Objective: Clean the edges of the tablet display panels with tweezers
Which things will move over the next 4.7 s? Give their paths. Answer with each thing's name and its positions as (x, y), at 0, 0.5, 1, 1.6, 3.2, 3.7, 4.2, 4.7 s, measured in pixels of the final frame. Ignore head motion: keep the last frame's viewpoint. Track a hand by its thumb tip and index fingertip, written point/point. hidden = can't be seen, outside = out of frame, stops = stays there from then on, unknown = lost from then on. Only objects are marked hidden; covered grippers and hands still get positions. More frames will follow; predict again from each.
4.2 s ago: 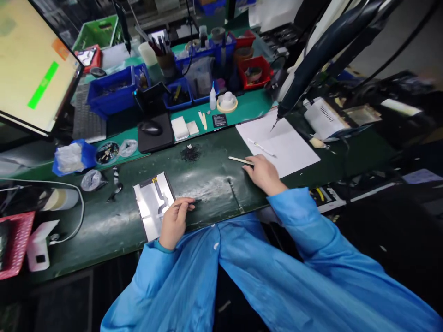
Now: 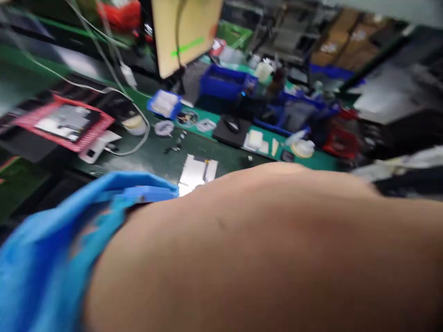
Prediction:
tablet display panel: (197, 177) (197, 177) (197, 177) (198, 181) hidden (220, 156) (224, 149) (227, 142)
metal tweezers: hidden hidden (246, 207) (224, 203) hidden (262, 161) (258, 168) (253, 175)

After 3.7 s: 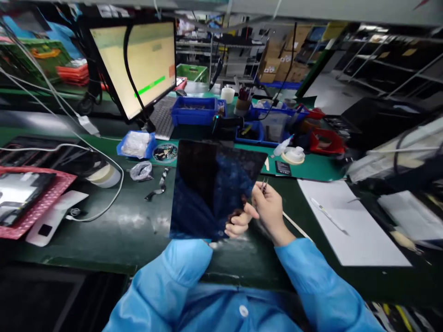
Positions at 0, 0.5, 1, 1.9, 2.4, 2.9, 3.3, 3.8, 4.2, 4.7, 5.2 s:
tablet display panel: (213, 189) (216, 179) (218, 171) (195, 195) (194, 193) (193, 192) (192, 192) (194, 192) stops
metal tweezers: (264, 187) (263, 196) (261, 208) (241, 204) (238, 209) (238, 210) (237, 210) (237, 212) stops
right hand: (254, 187)/(251, 189) (252, 192)/(248, 201) (250, 211)/(242, 196) (250, 205)/(237, 202) (242, 211)/(236, 209) (242, 211)/(236, 209) (241, 212)/(235, 210) (241, 215)/(234, 212) stops

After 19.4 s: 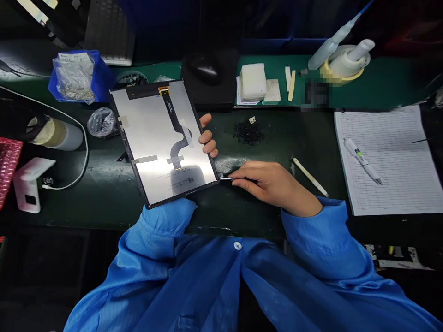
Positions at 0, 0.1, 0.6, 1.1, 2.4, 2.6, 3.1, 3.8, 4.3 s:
tablet display panel: (165, 143) (166, 143) (166, 144) (161, 144) (155, 148) (154, 149) (154, 151) (154, 152) (172, 157)
metal tweezers: (229, 178) (230, 179) (235, 179) (235, 178) (238, 174) (232, 169) (239, 168) (235, 162) (251, 145)
left hand: (179, 117)/(206, 114) (180, 117)/(207, 115) (177, 114)/(206, 117) (175, 114)/(203, 113) (171, 117)/(190, 112) (171, 119)/(188, 113) (171, 116)/(184, 107) (166, 117)/(181, 105) (212, 129)/(218, 120)
right hand: (234, 181)/(227, 181) (234, 182)/(227, 181) (233, 183)/(227, 179) (234, 182)/(228, 178) (234, 177)/(228, 174) (236, 173)/(228, 172) (237, 171)/(233, 168) (242, 163)/(234, 166) (256, 149)/(247, 150)

